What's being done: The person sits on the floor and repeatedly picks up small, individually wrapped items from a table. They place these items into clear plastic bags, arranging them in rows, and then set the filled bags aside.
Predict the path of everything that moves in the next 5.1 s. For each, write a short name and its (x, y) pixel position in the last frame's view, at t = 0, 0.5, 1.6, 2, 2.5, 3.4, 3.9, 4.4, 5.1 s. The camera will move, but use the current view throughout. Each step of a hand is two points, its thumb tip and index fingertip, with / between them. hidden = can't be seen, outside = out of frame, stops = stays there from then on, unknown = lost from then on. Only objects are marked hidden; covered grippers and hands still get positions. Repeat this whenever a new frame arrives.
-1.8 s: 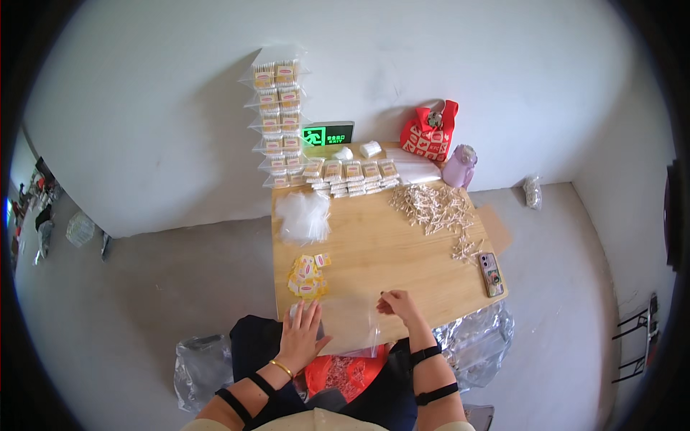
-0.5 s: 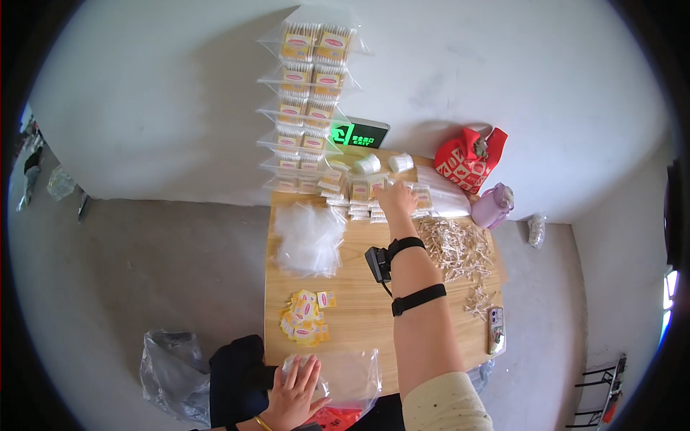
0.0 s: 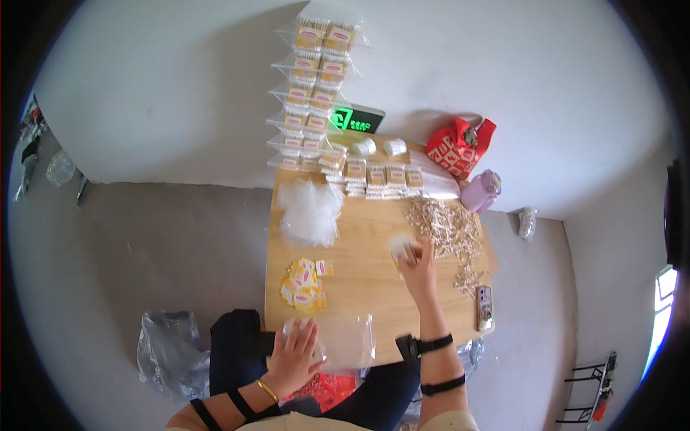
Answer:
clear zip bag: (332, 342) (332, 342) (316, 354) (303, 347) (302, 355) (311, 358) stops
stack of cotton swab packets: (403, 251) (401, 335) (323, 350) (303, 340) (285, 348) (296, 347) (296, 350) hidden hidden
left hand: (325, 363)/(314, 328) (322, 353)/(314, 320) (317, 351)/(312, 320) (317, 381)/(307, 353) (335, 401)/(329, 395) (291, 348)/(289, 319) (291, 355)/(290, 323) (293, 356)/(300, 329) (293, 362)/(303, 331)
right hand: (400, 257)/(414, 243) (396, 338)/(407, 327) (298, 358)/(292, 348) (290, 352)/(288, 334) (285, 353)/(285, 337) (290, 364)/(290, 353) (294, 358)/(297, 338) (289, 359)/(293, 335) (292, 364)/(291, 349)

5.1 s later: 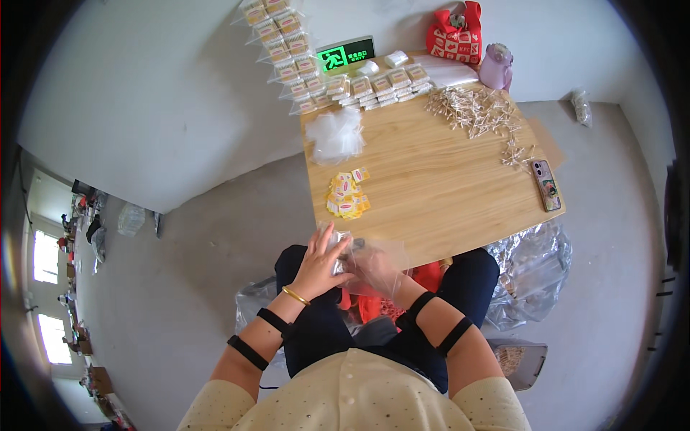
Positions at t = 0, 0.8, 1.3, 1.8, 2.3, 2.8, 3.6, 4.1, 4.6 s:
clear zip bag: (364, 263) (364, 264) (363, 262) (364, 256) (367, 262) (369, 262) (377, 257) (378, 254) (374, 252)
left hand: (350, 274)/(350, 237) (340, 269)/(347, 236) (339, 267)/(350, 237) (373, 298)/(381, 261) (354, 262)/(353, 233) (356, 261)/(346, 230) unknown
right hand: (353, 278)/(350, 263) (351, 282)/(347, 267) (348, 281)/(350, 267) (353, 269)/(350, 253) (357, 283)/(348, 270) (358, 278)/(351, 266) (403, 230)/(383, 230) (433, 222)/(404, 225) (372, 268)/(356, 250)

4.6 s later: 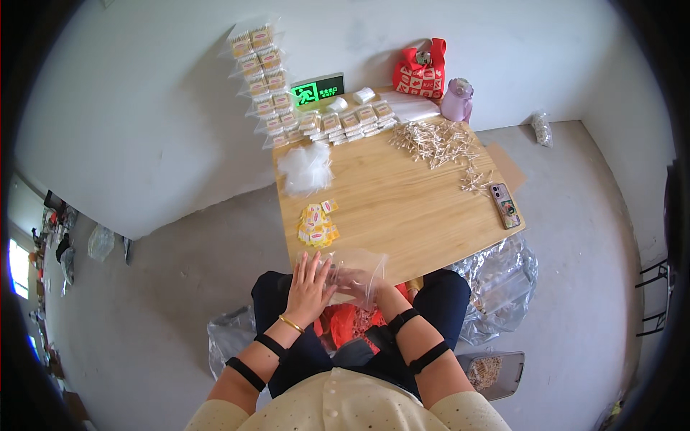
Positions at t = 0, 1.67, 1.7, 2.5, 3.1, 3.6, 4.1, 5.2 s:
stack of cotton swab packets: (382, 110) (382, 110) (382, 110) (376, 102) (374, 103) (374, 117) (414, 224) (358, 276)
left hand: (335, 287)/(328, 261) (345, 293)/(335, 266) (346, 293)/(335, 265) (351, 302)/(338, 275) unknown
right hand: (343, 293)/(327, 277) (418, 245)/(391, 255) (425, 244)/(399, 253) (377, 120)/(385, 116) (383, 111)/(397, 111) (385, 135)/(394, 122) (420, 242)/(430, 226) (349, 274)/(353, 270)

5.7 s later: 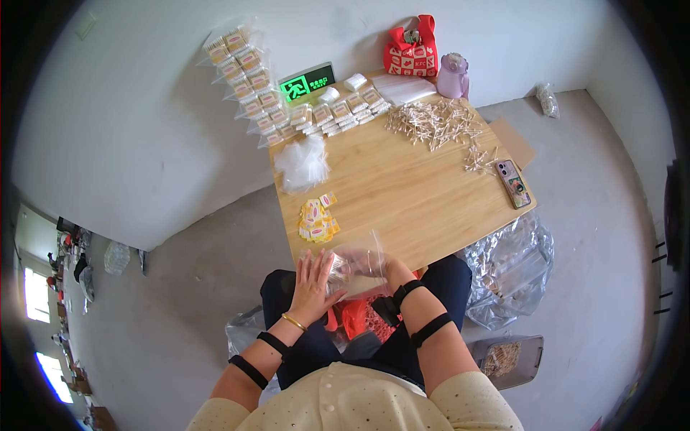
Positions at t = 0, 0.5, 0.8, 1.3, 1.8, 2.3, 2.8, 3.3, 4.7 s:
stack of cotton swab packets: (342, 265) (341, 265) hidden hidden hidden (318, 268) hidden hidden (317, 270)
left hand: (345, 291)/(331, 256) (343, 293)/(336, 260) (344, 294)/(343, 261) (343, 291)/(344, 259) (354, 294)/(354, 261) (325, 278)/(315, 253) (343, 274)/(326, 252) (339, 273)/(329, 247) (322, 281)/(314, 255)
right hand: (340, 270)/(330, 258) (343, 275)/(337, 266) (337, 279)/(330, 259) (336, 289)/(323, 267) (336, 283)/(326, 264) (328, 284)/(325, 256) (335, 281)/(331, 255) (335, 284)/(335, 260) (339, 272)/(334, 264)

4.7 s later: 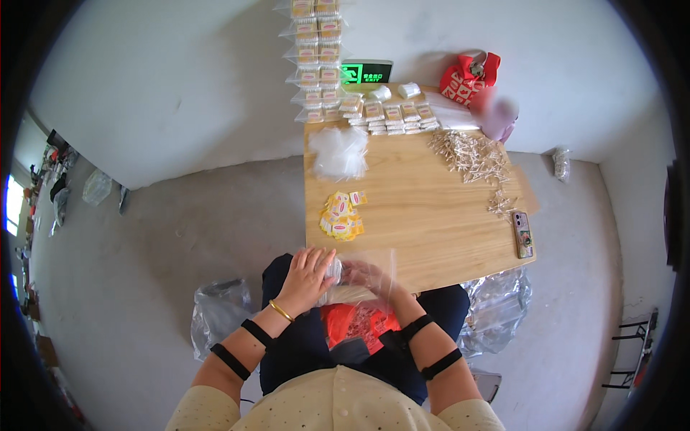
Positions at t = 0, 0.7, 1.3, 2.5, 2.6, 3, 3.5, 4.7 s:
stack of cotton swab packets: (350, 103) (350, 103) (350, 103) (350, 105) (346, 105) (364, 123) (436, 249) (408, 281)
left hand: (332, 280)/(330, 252) (342, 286)/(347, 257) (345, 284)/(349, 255) (356, 302)/(353, 268) (357, 303)/(354, 268) (356, 299)/(354, 265) (350, 292)/(348, 259) (344, 290)/(342, 255)
right hand: (348, 274)/(341, 264) (386, 251)/(363, 255) (417, 259)/(411, 265) (351, 109)/(378, 105) (347, 109)/(376, 103) (362, 125)/(371, 129) (438, 258)/(446, 246) (406, 269)/(398, 268)

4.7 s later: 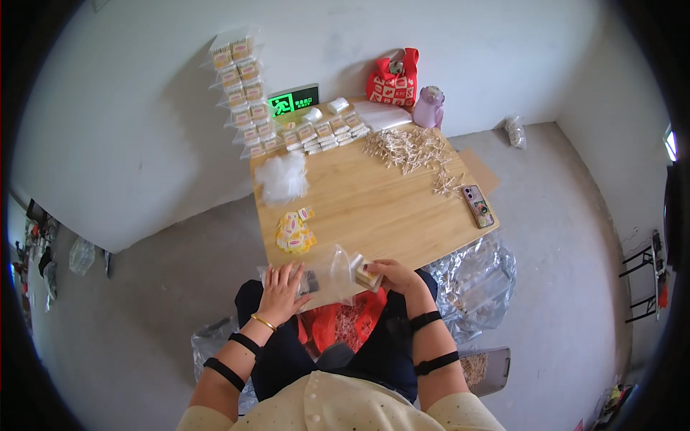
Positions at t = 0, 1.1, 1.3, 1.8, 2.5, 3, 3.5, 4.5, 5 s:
clear zip bag: (317, 276) (307, 292) (304, 295) (305, 295) (313, 298) (313, 295) stops
stack of cotton swab packets: (367, 275) (311, 290) (306, 294) (297, 302) stops
left hand: (312, 297)/(302, 265) (313, 305)/(303, 268) (327, 325)/(309, 307) (356, 322)/(349, 325) (295, 327)/(298, 280) (297, 319)/(297, 277) (306, 316)/(303, 273) (286, 291)/(266, 267) (300, 297)/(283, 266)
right hand: (366, 265)/(360, 268) (307, 306)/(304, 295) (311, 308)/(299, 296) (306, 311)/(301, 299) (312, 308)/(306, 296) (313, 302)/(308, 292) (316, 303)/(309, 290) (321, 302)/(313, 283) (320, 303)/(310, 282)

